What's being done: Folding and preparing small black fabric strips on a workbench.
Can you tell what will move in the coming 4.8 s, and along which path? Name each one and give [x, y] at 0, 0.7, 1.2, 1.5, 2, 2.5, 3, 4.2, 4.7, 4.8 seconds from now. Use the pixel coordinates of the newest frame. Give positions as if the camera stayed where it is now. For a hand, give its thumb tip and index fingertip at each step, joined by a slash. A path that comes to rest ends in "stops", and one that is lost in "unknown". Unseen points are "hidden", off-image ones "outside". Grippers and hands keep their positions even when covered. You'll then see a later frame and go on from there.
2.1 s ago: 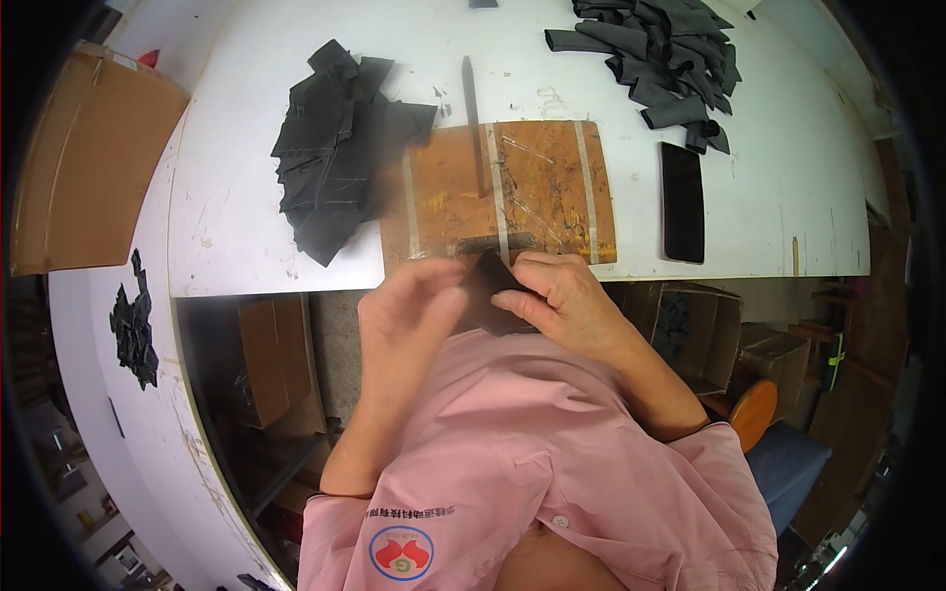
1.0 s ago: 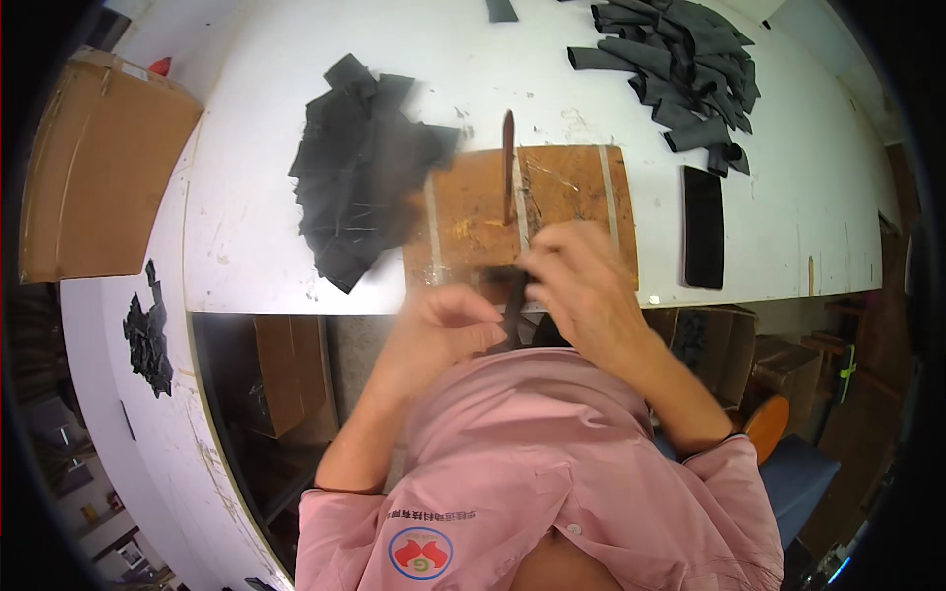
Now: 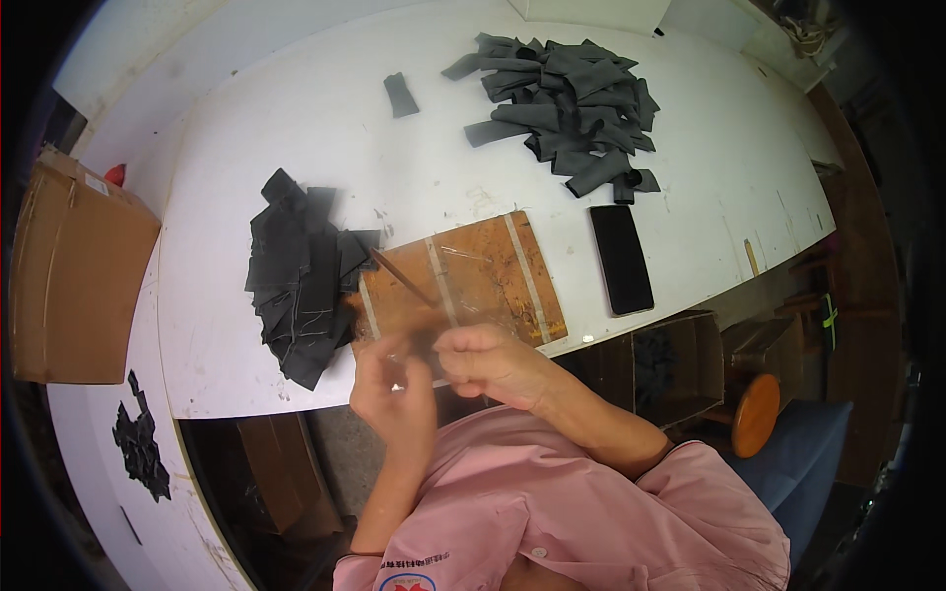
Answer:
black fabric sleeve: [424, 352] [447, 327] [430, 355] [399, 256] [385, 254] [390, 297] [421, 296] [423, 286] [419, 286] [417, 291]
left hand: [410, 360]/[405, 346] [426, 354]/[412, 337] [396, 370]/[367, 324] [328, 282]/[372, 204] [331, 251]/[340, 208] [354, 291]/[365, 245] [409, 301]/[389, 263] [434, 286]/[423, 253] [398, 275]/[393, 252] [372, 277]/[374, 257]
right hand: [439, 357]/[438, 370] [446, 344]/[459, 343] [428, 354]/[437, 345] [398, 239]/[418, 261] [379, 218]/[402, 252] [385, 255]/[411, 281] [407, 272]/[424, 285] [422, 297]/[427, 283] [425, 294]/[416, 273] [422, 297]/[419, 273]

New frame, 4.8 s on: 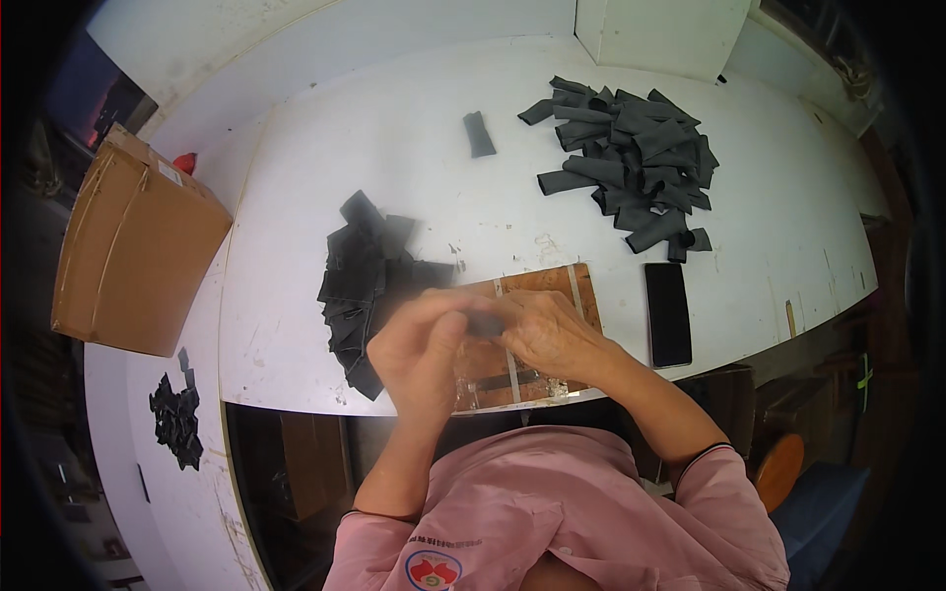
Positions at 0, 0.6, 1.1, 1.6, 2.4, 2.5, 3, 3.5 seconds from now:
black fabric sleeve: [482, 324] [461, 330] [577, 145] stops
black fabric sleeve: [361, 211] [361, 211] [363, 206] [452, 375] [506, 381] [498, 374] [499, 357] [493, 352]
left hand: [456, 319]/[459, 302] [405, 306]/[414, 302] [353, 211]/[342, 213] [428, 383]/[412, 376] [486, 414]/[483, 409] [491, 408]/[485, 407] [487, 386]/[478, 372] [484, 395]/[481, 373]
right hand: [490, 334]/[490, 312] [479, 346]/[501, 338] [562, 307]/[552, 322] [486, 390]/[504, 360] [527, 397]/[540, 381] [512, 410]/[532, 386] [522, 384]/[526, 374] [509, 389]/[510, 398]

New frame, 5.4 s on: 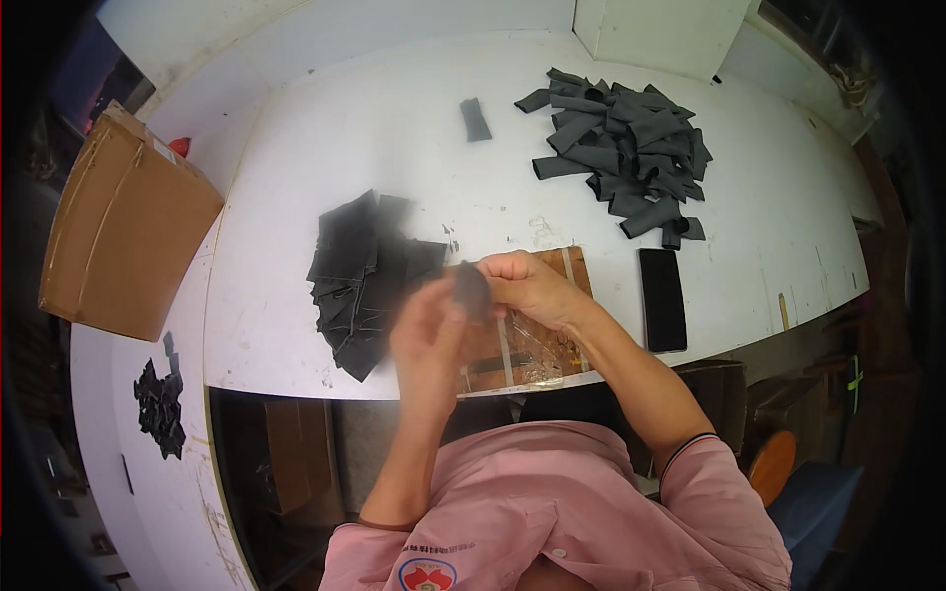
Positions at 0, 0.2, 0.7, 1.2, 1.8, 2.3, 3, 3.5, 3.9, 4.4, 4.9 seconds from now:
black fabric sleeve: [470, 290] [467, 287] [438, 282] [473, 282] [455, 306] [570, 137] stops
black fabric sleeve: hidden hidden hidden hidden hidden [393, 214] [473, 329] [519, 329] [469, 336] [449, 325] [466, 340]
black fabric sleeve: hidden hidden hidden hidden hidden hidden [440, 396] [436, 329] stops
left hand: [460, 307]/[453, 282] [452, 287]/[440, 255] [443, 298]/[445, 267] [469, 274]/[461, 249] [404, 285]/[415, 278] [400, 218]/[391, 217] [438, 310]/[444, 317] [477, 395]/[467, 371] [448, 370]/[444, 370] [452, 376]/[434, 359] [446, 374]/[434, 356]
right hand: [468, 284]/[480, 302] [471, 277]/[483, 294] [464, 305]/[481, 293] [472, 308]/[478, 286] [465, 324]/[490, 314] [545, 229]/[532, 257] [456, 380]/[453, 377] [506, 337]/[494, 346] [511, 368]/[523, 359] [485, 375]/[487, 366] [476, 373]/[477, 386]

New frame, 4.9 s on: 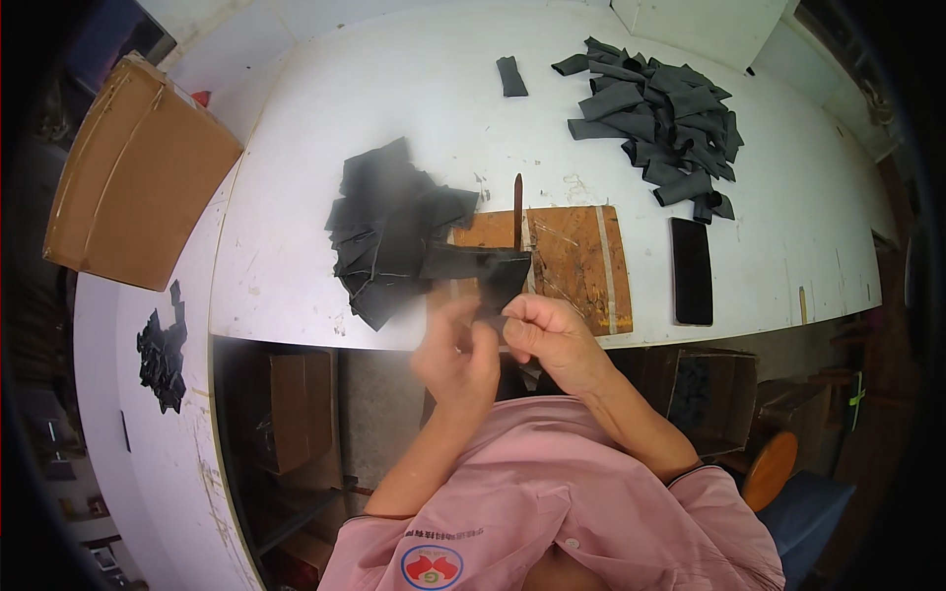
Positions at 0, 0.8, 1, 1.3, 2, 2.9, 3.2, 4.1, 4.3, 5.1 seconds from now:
black fabric sleeve: [501, 284] [514, 281] [519, 257] [498, 203] [506, 227] [490, 219] [503, 225] [509, 211] [512, 198] [531, 219]
left hand: [475, 321]/[466, 299] [501, 279]/[493, 259] [456, 243]/[464, 196] [456, 179]/[481, 151] [475, 238]/[497, 217] [465, 218]/[477, 210] [491, 215]/[484, 178] [539, 212]/[536, 203] [548, 207]/[545, 199] [537, 211]/[533, 207]
right hand: [510, 319]/[509, 335] [536, 268]/[551, 256] [546, 198]/[549, 223] [520, 180]/[524, 211] [518, 197]/[522, 226] [502, 204]/[503, 226] [513, 204]/[514, 227] [509, 237]/[525, 229] [511, 236]/[527, 228] [511, 254]/[512, 231]

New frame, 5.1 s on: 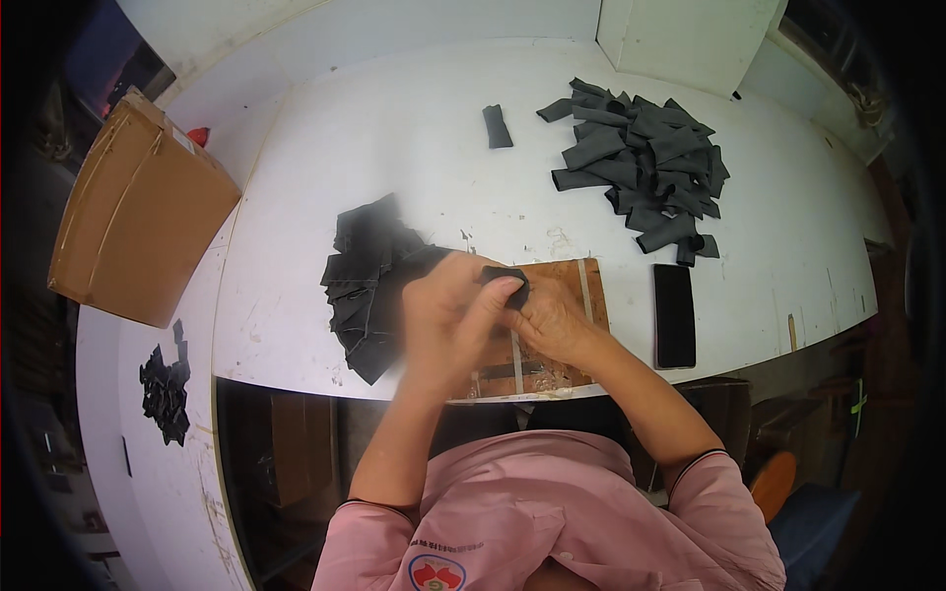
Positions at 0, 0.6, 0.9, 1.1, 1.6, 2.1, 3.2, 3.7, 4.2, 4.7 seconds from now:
black fabric sleeve: [506, 287] [471, 287] [479, 292] [478, 294] [498, 184] [577, 160] hidden hidden hidden hidden
black fabric sleeve: hidden [469, 327] [469, 327] [469, 327] [479, 319] [477, 349] [513, 412] [495, 337] [472, 347] [504, 391]
left hand: [508, 285]/[504, 280] [433, 277]/[445, 256] [462, 276]/[467, 266] [459, 274]/[465, 264] [471, 327]/[470, 306] [485, 348]/[459, 329] [490, 398]/[496, 391] [482, 373]/[478, 366] [475, 386]/[466, 367] [487, 417]/[488, 379]
right hand: [489, 319]/[490, 296] [485, 317]/[508, 307] [495, 320]/[517, 314] [495, 324]/[514, 323] [520, 217]/[525, 218] [495, 368]/[502, 348] [517, 397]/[525, 396] [499, 378]/[502, 364] [492, 383]/[492, 383] [508, 375]/[510, 383]

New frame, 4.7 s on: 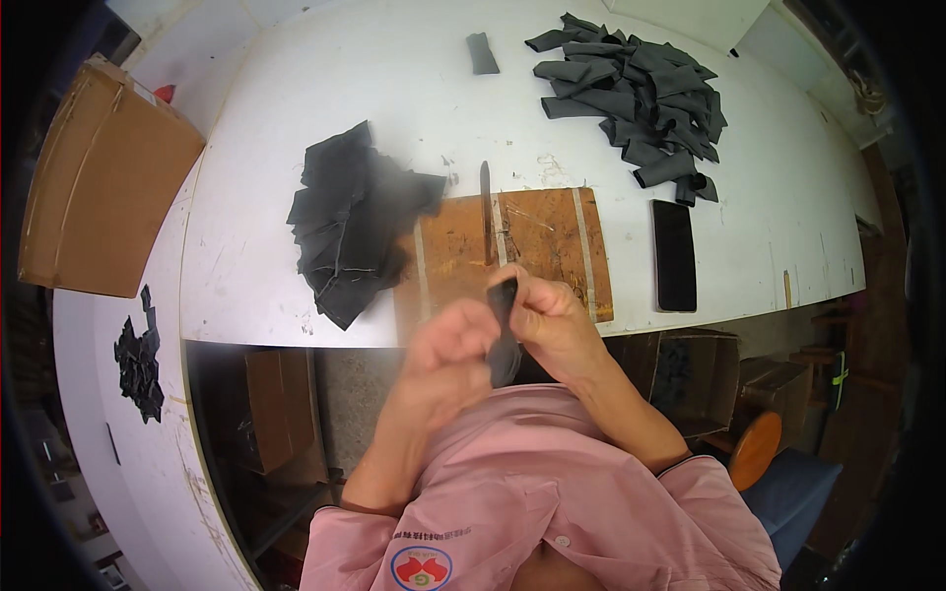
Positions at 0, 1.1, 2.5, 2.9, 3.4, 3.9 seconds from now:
black fabric sleeve: [503, 328] [470, 224] [501, 212] [467, 208] [492, 204] [457, 205]
left hand: [483, 360]/[483, 314] [397, 214]/[452, 144] [475, 206]/[478, 181] [448, 217]/[447, 205] [506, 218]/[500, 195] [397, 186]/[411, 181]
right hand: [505, 311]/[506, 320] [500, 141]/[515, 192] [512, 182]/[512, 198] [481, 240]/[503, 230] [481, 236]/[482, 226] [470, 245]/[494, 234]

